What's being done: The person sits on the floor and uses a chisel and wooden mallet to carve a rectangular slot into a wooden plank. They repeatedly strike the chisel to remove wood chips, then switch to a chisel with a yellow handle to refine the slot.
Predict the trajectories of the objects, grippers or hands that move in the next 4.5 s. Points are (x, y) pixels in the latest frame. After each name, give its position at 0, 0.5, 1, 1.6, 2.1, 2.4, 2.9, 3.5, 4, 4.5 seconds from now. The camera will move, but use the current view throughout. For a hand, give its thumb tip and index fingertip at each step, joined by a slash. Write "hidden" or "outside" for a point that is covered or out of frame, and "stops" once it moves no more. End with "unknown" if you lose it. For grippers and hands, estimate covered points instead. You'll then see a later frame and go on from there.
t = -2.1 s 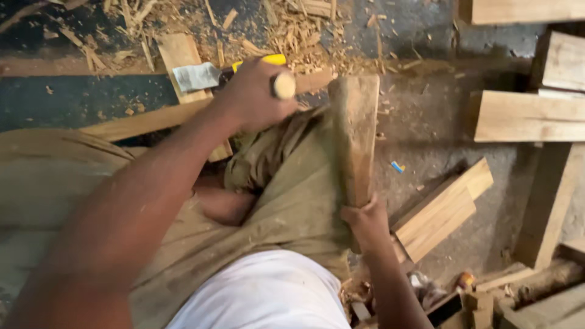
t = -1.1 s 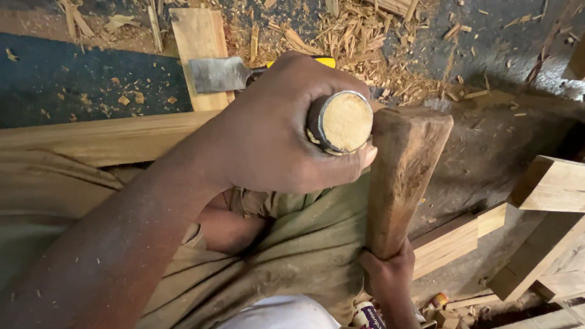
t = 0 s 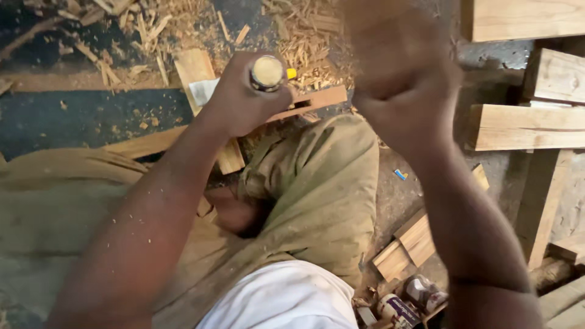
wooden club mallet: (395, 46) (328, 45) (435, 50) (327, 45) (453, 62) (416, 62) (297, 98) (390, 119) (370, 136) (371, 135)
wooden-handled chisel: (266, 73) (262, 80) (261, 77) (256, 85) (261, 88) (258, 95) (258, 103) (259, 112) (234, 133) (158, 88)
left hand: (293, 89)/(286, 83) (283, 96)/(277, 96) (283, 97)/(274, 95) (284, 98)/(276, 98) (286, 106)/(281, 98) (284, 112)/(278, 102) (278, 121)/(275, 104) (271, 129)/(280, 121) (249, 144)/(253, 133) (220, 96)/(209, 83)
right hand: (362, 83)/(377, 50) (368, 91)/(383, 72) (356, 90)/(382, 66) (363, 101)/(386, 78) (363, 99)/(383, 92) (353, 110)/(398, 62) (344, 119)/(357, 77) (368, 173)/(387, 144) (356, 179)/(368, 153) (356, 176)/(372, 152)

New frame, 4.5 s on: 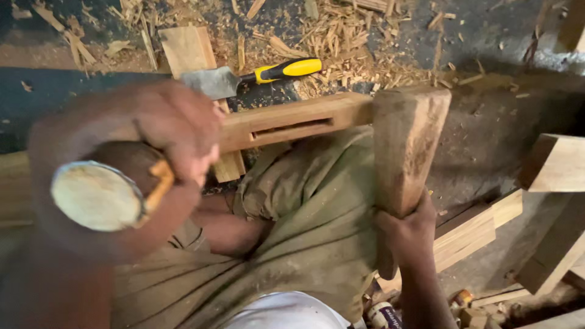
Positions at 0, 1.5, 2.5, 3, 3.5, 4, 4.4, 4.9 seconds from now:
wooden club mallet: (405, 164) (489, 225) (522, 223) (363, 187) (561, 184) (341, 180) (333, 165) (422, 179)
wooden-handled chisel: (105, 192) (303, 182) (293, 164) (296, 157) (300, 150) (294, 149) (290, 149) (285, 148)
left hand: (211, 180)/(194, 172) (306, 192)/(321, 178) (289, 178)/(305, 167) (298, 198)/(328, 185) (292, 173)/(309, 160) (301, 175)/(319, 155) (285, 173)/(308, 150) (288, 168)/(301, 154)
right hand: (378, 211)/(402, 183) (395, 243)/(460, 237) (407, 245)/(477, 211) (418, 219)/(453, 196) (406, 217)/(447, 189) (393, 208)/(421, 185) (378, 198)/(406, 168) (394, 242)/(430, 201)

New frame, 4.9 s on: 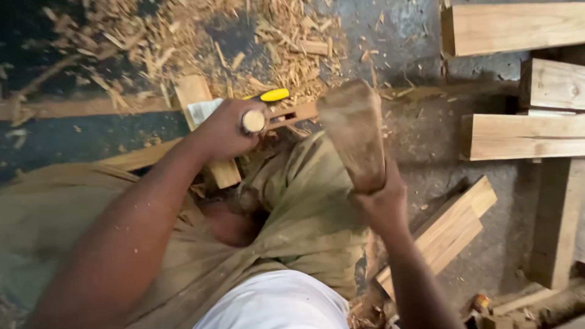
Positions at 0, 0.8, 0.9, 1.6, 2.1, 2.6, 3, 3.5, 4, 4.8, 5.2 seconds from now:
wooden club mallet: (358, 139) (366, 157) (364, 160) (359, 160) (357, 155) stops
wooden-handled chisel: (252, 122) (238, 120) (195, 127) (156, 109) (201, 123) (210, 124) (224, 129) (213, 126) (218, 130) (209, 128) (226, 136)
long wooden plank with slot: (157, 154) (157, 154) (146, 159) (171, 162) stops
left hand: (257, 137)/(264, 126) (244, 125)/(244, 105) (246, 149)/(233, 125) (215, 117)/(199, 110) (252, 122)/(234, 118) (254, 114)/(239, 116) (263, 119)/(249, 124) (258, 115)/(243, 120) (261, 116)/(245, 123) (253, 120)/(236, 120) (264, 121)/(249, 124)
right hand: (351, 193)/(370, 155) (353, 196)/(354, 175) (352, 197)/(355, 174) (351, 196)/(361, 172) (347, 191)/(356, 167) stops

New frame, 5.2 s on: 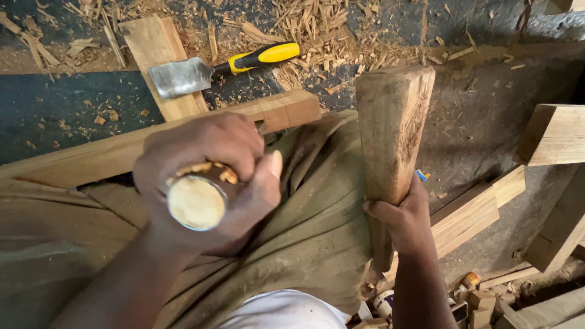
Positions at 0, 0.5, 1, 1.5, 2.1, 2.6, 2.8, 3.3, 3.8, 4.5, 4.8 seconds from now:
wooden club mallet: (391, 153) (390, 148) (404, 206) outside (318, 190) (344, 158) outside outside (431, 143) outside (296, 137)
wooden-handled chisel: (201, 198) (208, 160) (231, 147) (244, 125) (249, 136) (253, 145) (247, 132) (250, 119) (260, 132) (245, 112) hidden
left hand: (270, 160)/(244, 175) (274, 144)/(254, 157) (284, 143)/(268, 140) (289, 131)/(275, 129) (294, 159)/(288, 137) (290, 147)/(280, 142) (288, 142)/(271, 141) (284, 131)/(270, 130) (289, 138)/(278, 130) (281, 125)/(265, 125) (288, 148)/(286, 119)
right hand: (371, 204)/(384, 168) (374, 204)/(392, 162) (445, 246)/outside (442, 269)/outside (405, 199)/(450, 166) (404, 196)/(445, 168) outside (483, 283)/(559, 236) (413, 227)/(477, 172) (461, 263)/(502, 218) (394, 197)/(431, 167)

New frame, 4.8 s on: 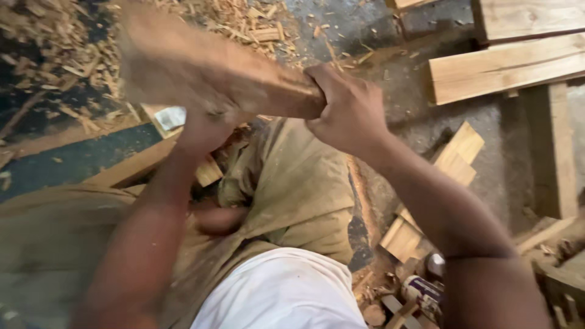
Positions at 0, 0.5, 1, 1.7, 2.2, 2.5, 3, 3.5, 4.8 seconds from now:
wooden club mallet: (229, 75) (247, 91) (237, 84) (347, 66) (341, 121) (335, 119) stops
wooden-handled chisel: hidden hidden hidden (220, 109) (159, 112) (190, 127) (191, 133) (191, 131) (183, 134)
left hand: (244, 111)/(238, 95) (247, 110)/(237, 101) (248, 115)/(238, 103) (246, 108)/(234, 108) (211, 109)/(190, 101) (218, 127)/(210, 122) (219, 131)/(208, 125) stops
right hand: (308, 108)/(305, 71) (322, 111)/(317, 82) (324, 104)/(326, 76) (336, 122)/(350, 86) (341, 177)/(344, 163) (338, 176)/(341, 163) stops

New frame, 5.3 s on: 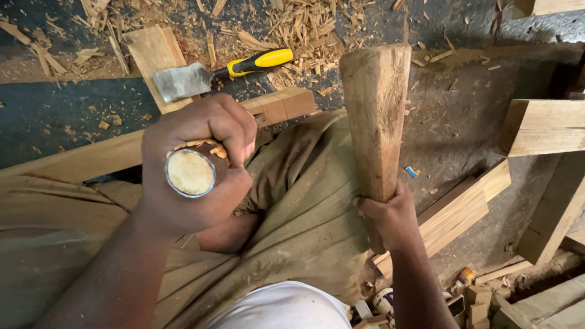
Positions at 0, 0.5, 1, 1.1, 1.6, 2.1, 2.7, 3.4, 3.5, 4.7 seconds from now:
wooden club mallet: (377, 131) (379, 132) (514, 135) outside (541, 142) (322, 129) (412, 83) (312, 55) (328, 82) outside
wooden-handled chisel: (195, 170) (193, 158) (207, 129) (213, 120) (249, 97) (247, 92) (244, 87) (246, 97) (251, 105) (249, 80)
left hand: (240, 169)/(232, 163) (242, 161)/(230, 159) (253, 139)/(245, 135) (255, 131)/(247, 127) (278, 115)/(274, 107) (280, 118)/(277, 99) (285, 105)/(265, 101) (281, 112)/(271, 95) (276, 120)/(275, 102) (270, 100)/(267, 90)
right hand: (359, 202)/(367, 190) (361, 202)/(369, 189) (380, 207)/(392, 174) (414, 229)/(468, 159) (409, 186)/(486, 132) (412, 158)/(485, 120) (413, 179)/(482, 135) (401, 141)/(435, 126) (408, 153)/(446, 119) (393, 174)/(439, 140)

